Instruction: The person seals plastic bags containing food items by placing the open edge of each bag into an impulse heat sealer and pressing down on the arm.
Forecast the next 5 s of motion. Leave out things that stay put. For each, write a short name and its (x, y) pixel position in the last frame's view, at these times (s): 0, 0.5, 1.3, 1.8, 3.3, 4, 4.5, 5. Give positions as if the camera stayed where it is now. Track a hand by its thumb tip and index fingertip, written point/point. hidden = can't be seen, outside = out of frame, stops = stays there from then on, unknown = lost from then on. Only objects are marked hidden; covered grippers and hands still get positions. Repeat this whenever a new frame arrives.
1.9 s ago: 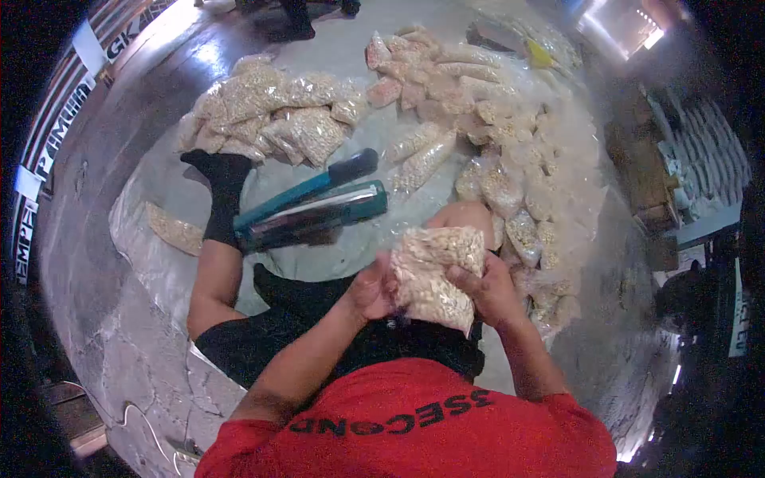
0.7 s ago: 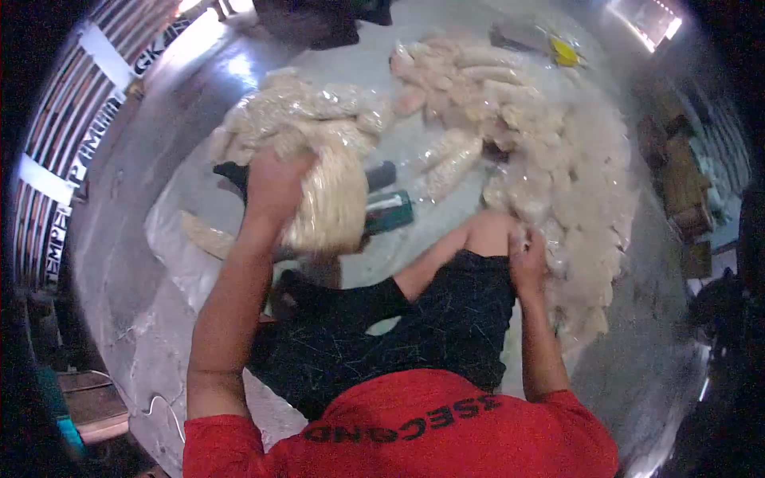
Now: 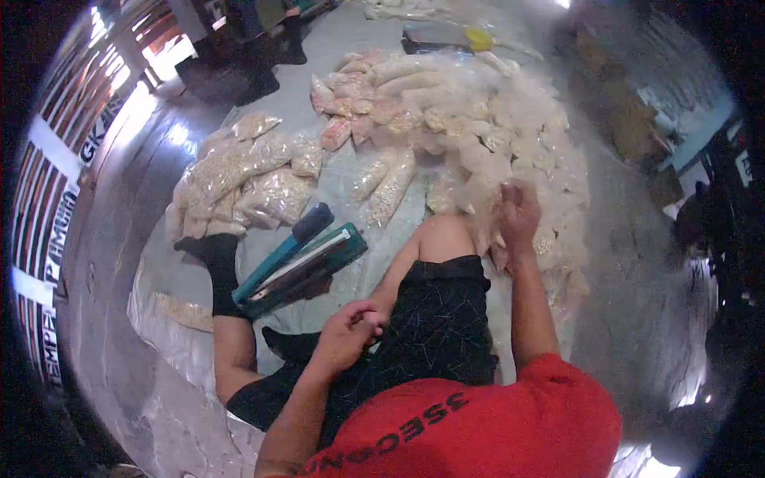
clear bag of soybeans: (488, 215) (314, 318) (317, 306) (315, 297) (312, 293) stops
left hand: (374, 315)/(378, 307) (294, 302)/(296, 291) (276, 302)/(278, 302) (269, 290)/(275, 291) (272, 287)/(279, 289) stops
right hand: (508, 185)/(512, 185) (338, 291)/(344, 281) (341, 264)/(342, 265) (335, 252)/(337, 256) (328, 245)/(341, 248) (312, 237)/(310, 225) (316, 238)/(315, 228) (317, 238)/(317, 229)

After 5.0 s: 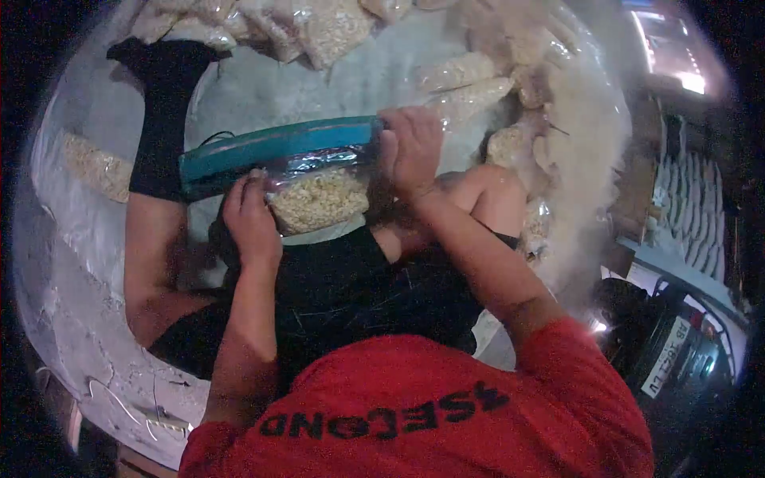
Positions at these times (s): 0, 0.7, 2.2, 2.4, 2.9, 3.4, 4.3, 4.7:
teal impulse heat sealer: (293, 146) (282, 157) (305, 140) stops
clear bag of soybeans: (318, 195) (312, 158) (329, 161) (328, 166) (429, 214) (463, 224) (361, 243) hidden
left hand: (258, 177)/(268, 179) (260, 176)/(266, 176) (260, 171)/(264, 173) (267, 180)/(272, 183) (483, 369)/(472, 347) (499, 281)/(489, 240) (466, 333)/(463, 294) unknown
right hand: (383, 132)/(387, 115) (393, 148)/(392, 134) (373, 141)/(386, 131) (377, 149)/(387, 142) (479, 313)/(446, 274) (509, 282)/(510, 270) (545, 219)/(541, 215) (505, 158)/(517, 153)

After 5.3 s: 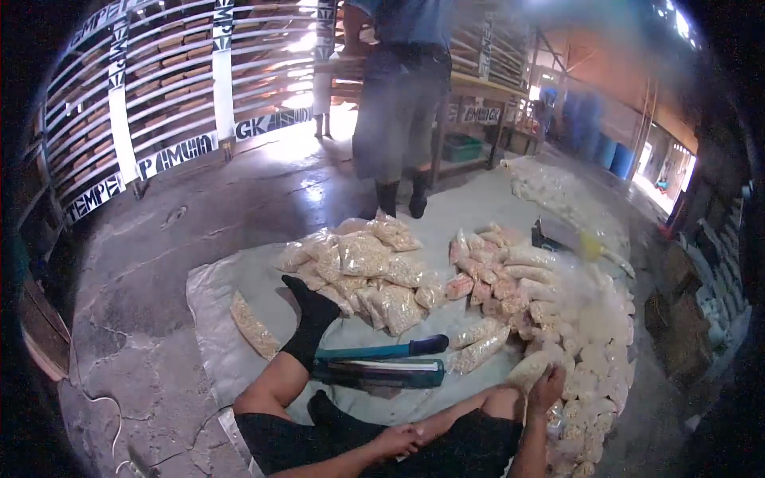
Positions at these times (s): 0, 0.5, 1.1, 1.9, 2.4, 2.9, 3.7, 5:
clear bag of soybeans: (534, 369) (424, 421) (386, 397) (386, 403) (385, 395) stops
left hand: (422, 432)/(420, 435) (408, 405)/(398, 385) (363, 383)/(355, 387) (354, 384)/(353, 385) (356, 374)/(356, 377) (355, 373)/(358, 374) stops
right hand: (552, 365)/(552, 367) (453, 397)/(454, 399) (414, 387)/(414, 386) (420, 381)/(418, 382) (422, 372)/(418, 376) (421, 370)/(419, 376) (422, 366)/(424, 374) (429, 365)/(432, 372)

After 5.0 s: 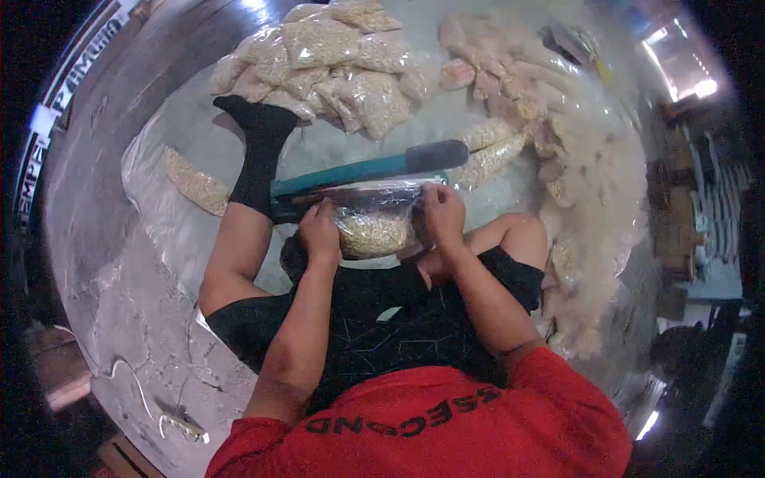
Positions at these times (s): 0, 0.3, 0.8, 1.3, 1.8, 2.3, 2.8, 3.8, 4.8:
teal impulse heat sealer: (361, 177) (361, 177) (352, 185) (353, 193) (352, 195) (354, 189) (353, 187) (364, 184) (364, 184)
clear bag of soybeans: (375, 227) (381, 225) (381, 229) (381, 237) (380, 241) (378, 236) (379, 231) (382, 226) (418, 253)
left hand: (326, 199)/(335, 202) (328, 200)/(335, 204) (327, 201)/(332, 205) (326, 198)/(335, 206) (326, 200)/(334, 205) (328, 200)/(336, 204) (327, 201)/(335, 205) (328, 198)/(336, 205) (412, 250)/(411, 252)
right hand: (431, 184)/(434, 191) (449, 156)/(459, 138) (407, 177)/(411, 157) (404, 176)/(411, 160) (404, 176)/(411, 159) (406, 179)/(413, 162) (406, 182)/(412, 164) (443, 187)/(452, 181) (425, 275)/(412, 271)

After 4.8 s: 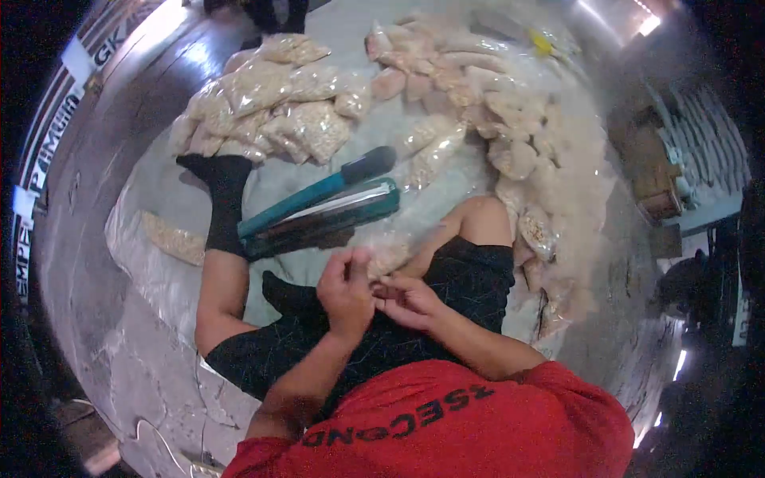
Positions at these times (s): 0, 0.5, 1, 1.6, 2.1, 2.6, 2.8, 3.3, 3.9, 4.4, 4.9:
clear bag of soybeans: (385, 259) (467, 272) (484, 255) (352, 282) (240, 66) (256, 88) stops
clear bag of soybeans: hidden hidden hidden hidden hidden hidden hidden hidden (537, 232) (535, 258) (373, 274)
left hand: (357, 254)/(360, 256) (434, 250)/(451, 243) (529, 311)/(519, 256) (386, 250)/(378, 232) (194, 104)/(193, 100) (236, 292)/(214, 285) (232, 282)/(211, 282) (229, 305)/(209, 307) (558, 362)/(531, 284) (501, 298)/(492, 235) (325, 300)/(320, 293)
right hand: (387, 276)/(375, 276) (492, 280)/(493, 260) (524, 275)/(519, 268) (490, 254)/(493, 252) (494, 275)/(502, 255) (509, 265)/(515, 252) (514, 253)/(520, 250) (523, 260)/(527, 258) (539, 238)/(547, 234) (538, 262)/(538, 250) (406, 269)/(396, 259)

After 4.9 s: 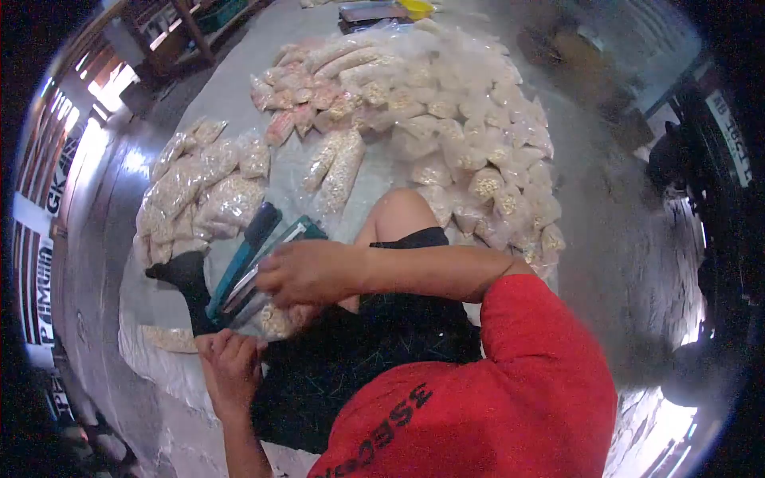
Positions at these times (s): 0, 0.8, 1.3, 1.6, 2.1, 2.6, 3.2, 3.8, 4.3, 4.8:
teal impulse heat sealer: (249, 265) (249, 265) (249, 265) (249, 265) (249, 265) (249, 265) (249, 265) (252, 278) (258, 276) (265, 279)
clear bag of soybeans: (282, 315) (277, 300) (278, 303) (278, 296) (279, 294) (278, 293) (278, 293) (275, 294) (268, 293) (264, 292)
left hand: (263, 348)/(255, 345) (245, 312)/(247, 309) (241, 306)/(246, 306) (239, 298)/(245, 297) stops
right hand: (298, 303)/(287, 299) (288, 264)/(292, 262) (286, 255)/(289, 259) (285, 248)/(289, 254) (289, 247)/(293, 252) (285, 243)/(299, 249) (293, 238)/(304, 237) (260, 242)/(261, 230) (265, 238)/(266, 231) (269, 239)/(273, 230)

